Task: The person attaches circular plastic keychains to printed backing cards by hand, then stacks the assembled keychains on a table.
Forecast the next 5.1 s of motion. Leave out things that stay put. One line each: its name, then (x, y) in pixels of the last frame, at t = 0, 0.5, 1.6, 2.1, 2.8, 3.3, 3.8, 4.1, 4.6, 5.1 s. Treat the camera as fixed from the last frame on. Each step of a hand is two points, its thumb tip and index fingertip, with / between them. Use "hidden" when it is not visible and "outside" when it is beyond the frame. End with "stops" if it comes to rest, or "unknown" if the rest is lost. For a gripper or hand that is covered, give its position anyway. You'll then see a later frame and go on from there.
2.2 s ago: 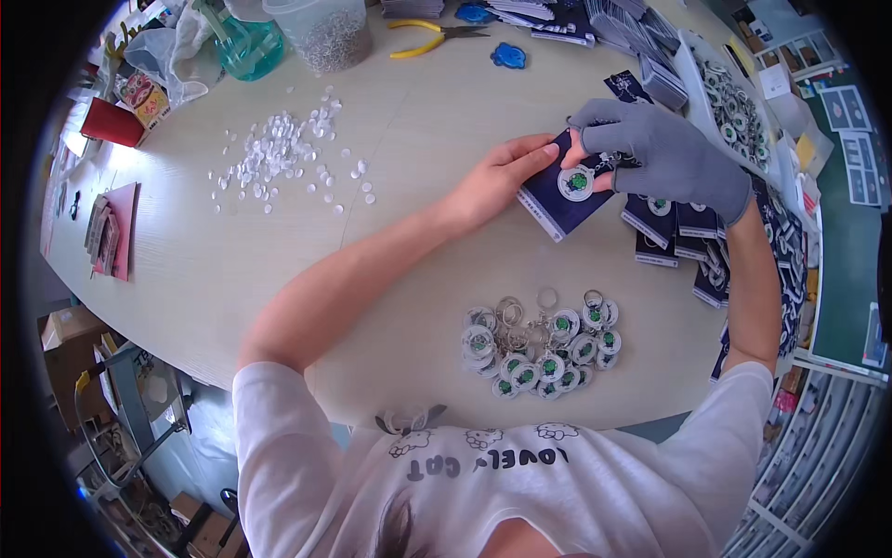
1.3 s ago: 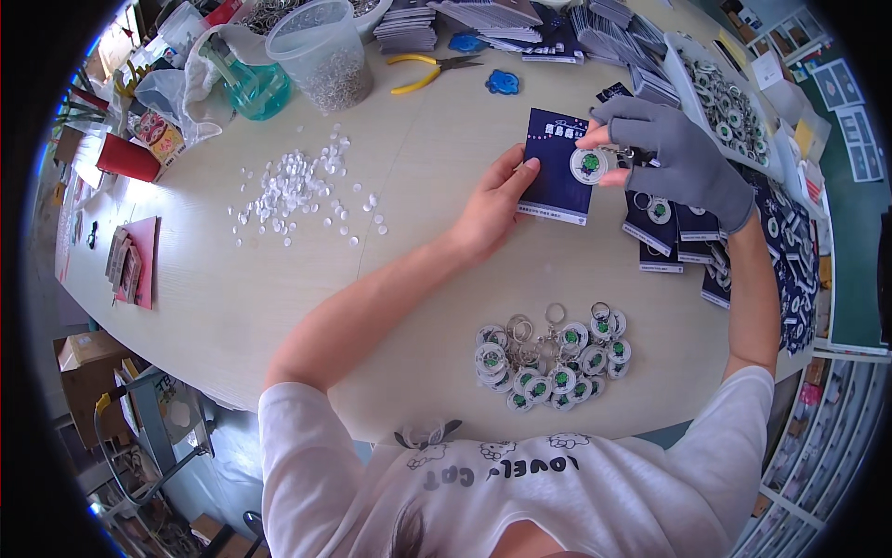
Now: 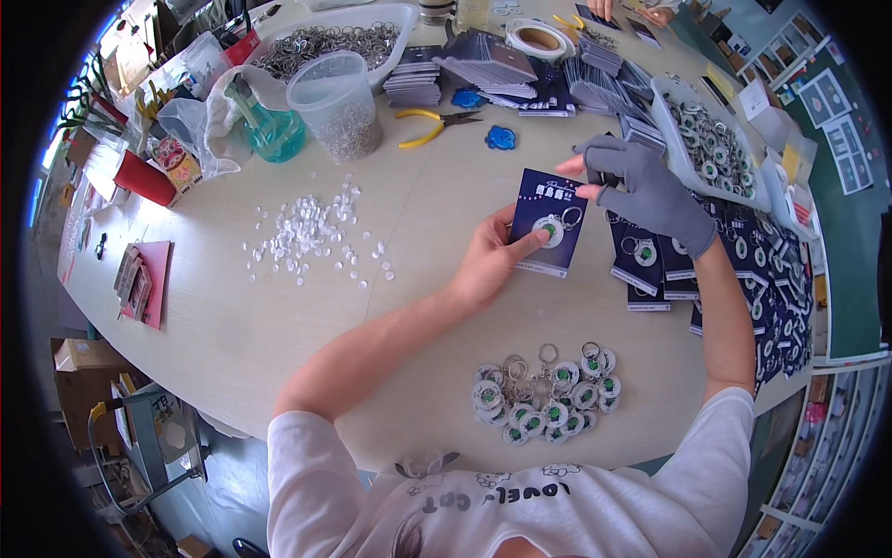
navy backing card: (548, 223) (572, 217) hidden hidden hidden hidden hidden hidden hidden hidden
round plastic keychain: (548, 232) (570, 228) hidden hidden hidden hidden hidden hidden hidden hidden
pile of white paper dots: (309, 230) (309, 230) (309, 230) (309, 230) (305, 226) (313, 222) (300, 237) (296, 232) (263, 244) (282, 214)
pile of carded keychains: (746, 279) (746, 279) (721, 261) (750, 322) (621, 350) stops
left hand: (552, 229)/(552, 209) (553, 219)/(561, 206) (478, 189)/(482, 157) (412, 242)/(414, 192) (253, 229)/(255, 208) (250, 225)/(259, 205) (224, 232)/(237, 214) (206, 234)/(223, 212) (179, 255)/(193, 229) (165, 266)/(176, 242)
right hand: (585, 197)/(568, 163) (588, 211)/(601, 170) (776, 267)/(798, 258) (618, 234)/(611, 188) (303, 174)/(295, 158) (335, 153)/(322, 148) (296, 205)/(292, 176) (304, 242)/(330, 193) (265, 294)/(256, 298) (230, 287)/(218, 289)

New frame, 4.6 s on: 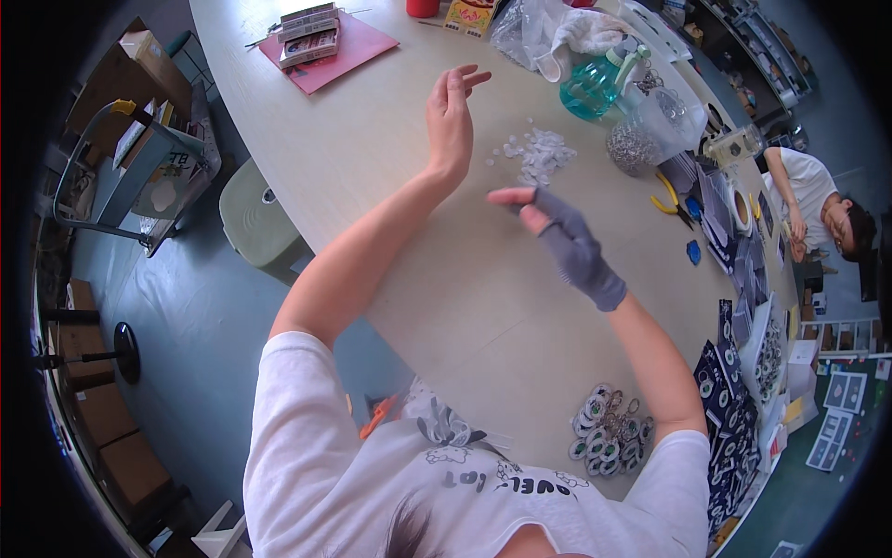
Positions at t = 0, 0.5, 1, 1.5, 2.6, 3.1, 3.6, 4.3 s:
pile of round keychains: (610, 431) (610, 431) (610, 431) (619, 438) (661, 454) stops
pile of carded keychains: (728, 412) (728, 412) (728, 412) (728, 412) (736, 489) (733, 467) (721, 458) (721, 458)
left hand: (455, 68)/(478, 67) (425, 58)/(449, 54) (454, 62)/(458, 57) (550, 453)/(621, 414) (691, 422)/(733, 392) (694, 417)/(735, 390) (734, 405)/(772, 392) (751, 353)/(775, 328)
right hand: (540, 196)/(516, 186) (485, 148)/(463, 134) (674, 222)/(667, 191) (610, 465)/(664, 423) (704, 418)/(721, 398) (743, 430)/(754, 411) (772, 376)/(782, 371) (761, 373)/(775, 360)

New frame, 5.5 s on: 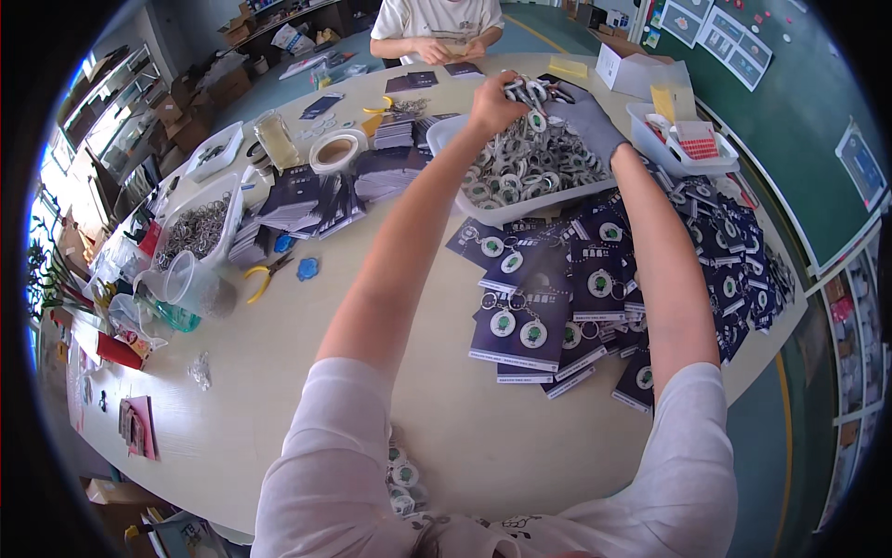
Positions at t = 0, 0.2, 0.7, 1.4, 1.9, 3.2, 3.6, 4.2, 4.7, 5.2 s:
bunch of round keychains: (532, 105) (543, 80) (422, 181) (353, 408) (340, 428) stops
stack of navy backing cards: hidden hidden hidden hidden hidden (282, 209) (284, 203) (291, 183) (247, 324) (271, 338)
left hand: (528, 107)/(519, 80) (538, 76)/(528, 42) (399, 177)/(383, 122) (336, 444)/(327, 417) (304, 435)/(309, 398) (280, 313)/(294, 299) (279, 309)/(295, 295) (277, 306)/(296, 289) (239, 301)/(276, 295) (274, 338)/(301, 324)
right hand: (542, 102)/(540, 88) (555, 73)/(551, 59) (430, 171)/(427, 131) (364, 461)/(339, 413) (350, 376)/(342, 338) (277, 221)/(285, 180) (275, 211)/(287, 180) (302, 177)/(299, 159) (271, 358)/(232, 322) (301, 373)/(229, 307)

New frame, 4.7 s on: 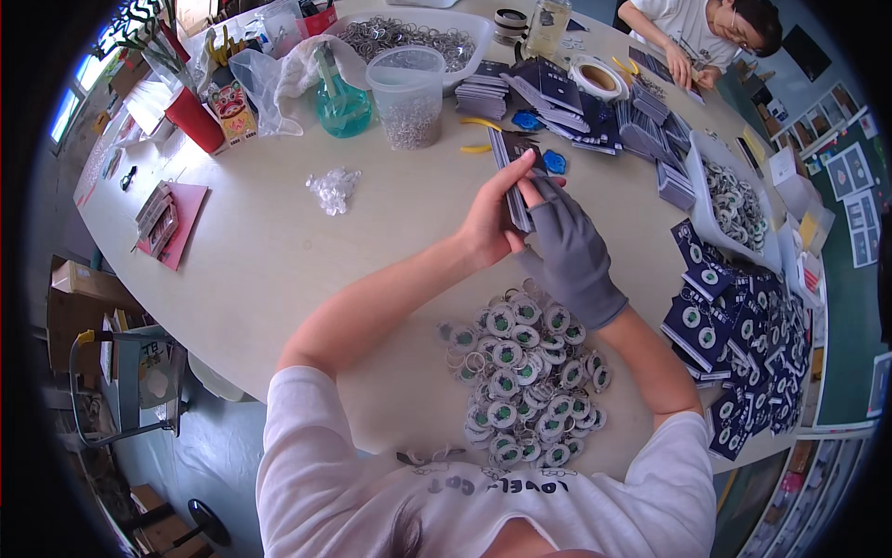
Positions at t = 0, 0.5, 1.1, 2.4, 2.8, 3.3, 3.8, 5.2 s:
stack of navy backing cards: (516, 179) (543, 212) (528, 183) (519, 172) (522, 173) (522, 178) (536, 202) (536, 201)
navy backing card: hidden (552, 212) (545, 185) (544, 170) (544, 173) (544, 178) (559, 206) (558, 205)
round plastic keychain: hidden hidden hidden (567, 320) (577, 282) (634, 196) (565, 178) (562, 212)
left hand: (522, 150)/(554, 172) (550, 215)/(568, 217) (543, 195)/(549, 187) (526, 176)/(532, 174) (527, 178)/(534, 173) (528, 180)/(537, 179) (547, 211)/(551, 205) (552, 210)/(552, 198)
right hand: (521, 231)/(534, 169) (541, 264)/(556, 154) (559, 193)/(571, 186) (569, 321)/(569, 300) (587, 278)/(584, 271) (640, 206)/(628, 200) (586, 183)/(577, 181) (590, 195)/(586, 182)

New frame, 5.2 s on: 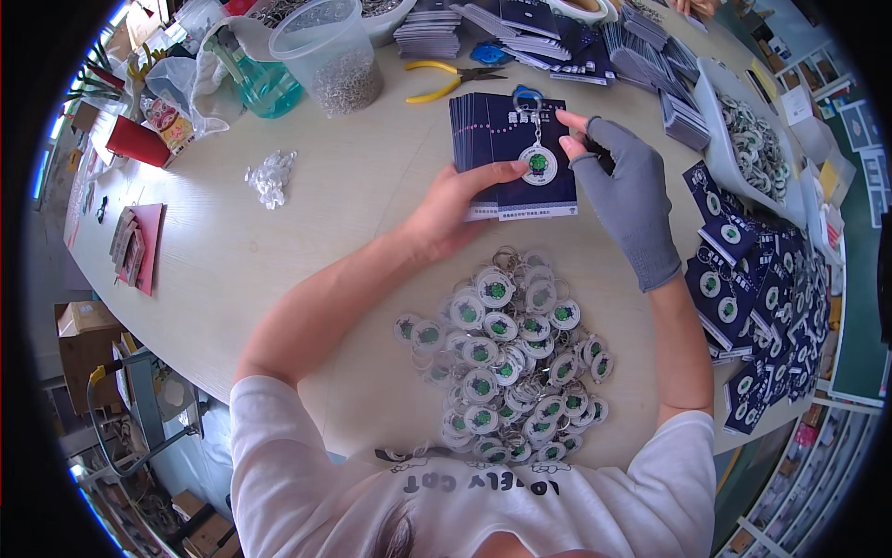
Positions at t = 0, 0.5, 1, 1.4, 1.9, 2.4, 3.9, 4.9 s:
stack of navy backing cards: (502, 153) (503, 154) (503, 140) (505, 140) (505, 148) (471, 127) (498, 148) (509, 146)
navy backing card: (532, 156) (535, 157) (607, 143) (686, 230) hidden hidden hidden hidden
round plastic keychain: (538, 165) (540, 168) (610, 152) (687, 233) hidden hidden hidden hidden
navy backing card: hidden hidden (515, 142) (519, 147) (519, 154) (483, 135) (515, 151) (540, 151)
left hand: (522, 165)/(525, 147) (527, 171)/(529, 150) (499, 148)/(516, 144) (524, 160)/(525, 138) (528, 171)/(527, 147) (492, 131)/(494, 120) (523, 160)/(528, 146) (519, 167)/(525, 150)
right hand: (573, 140)/(567, 122) (539, 170)/(542, 159) (617, 155)/(608, 130) (712, 209)/(732, 189) (545, 163)/(557, 156) (584, 243)/(581, 223) (551, 152)/(560, 146) (558, 154)/(554, 148)

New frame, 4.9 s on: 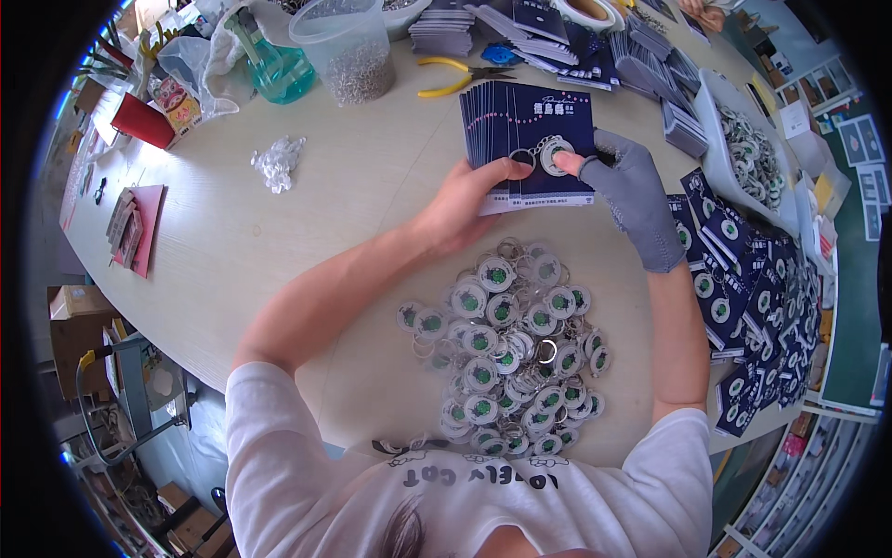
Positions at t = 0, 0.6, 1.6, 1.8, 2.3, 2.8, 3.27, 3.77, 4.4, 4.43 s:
stack of navy backing cards: (519, 144) (520, 139) (493, 125) (483, 126) (497, 136) (484, 131) (483, 128) (486, 128) (497, 127) (489, 127)
navy backing card: (555, 146) (668, 241) (668, 241) (668, 241) (668, 241) hidden hidden hidden hidden hidden
round plastic keychain: (556, 156) (676, 237) hidden hidden hidden hidden hidden hidden hidden hidden
navy backing card: hidden (543, 143) (522, 123) (513, 122) (525, 135) (515, 126) (515, 123) (518, 125) (534, 130) (525, 128)
round plastic keychain: hidden hidden (551, 271) (545, 268) (536, 97) (526, 126) (524, 131) (522, 131) (543, 137) (533, 135)
left hand: (528, 164)/(533, 149) (531, 164)/(531, 143) (514, 139)/(518, 131) (502, 134)/(503, 121) (512, 147)/(521, 139) (508, 141)/(516, 132) (513, 139)/(516, 129) (513, 138)/(513, 124) (497, 135)/(496, 127) (495, 140)/(493, 129)
right hand: (566, 153)/(561, 148) (660, 165)/(669, 153) (626, 156)/(623, 130) (563, 262)/(561, 240) (562, 90)/(550, 88) (540, 122)/(545, 122) (539, 129)/(552, 126) (547, 111)/(569, 104) (535, 125)/(560, 115) (532, 128)/(558, 117)

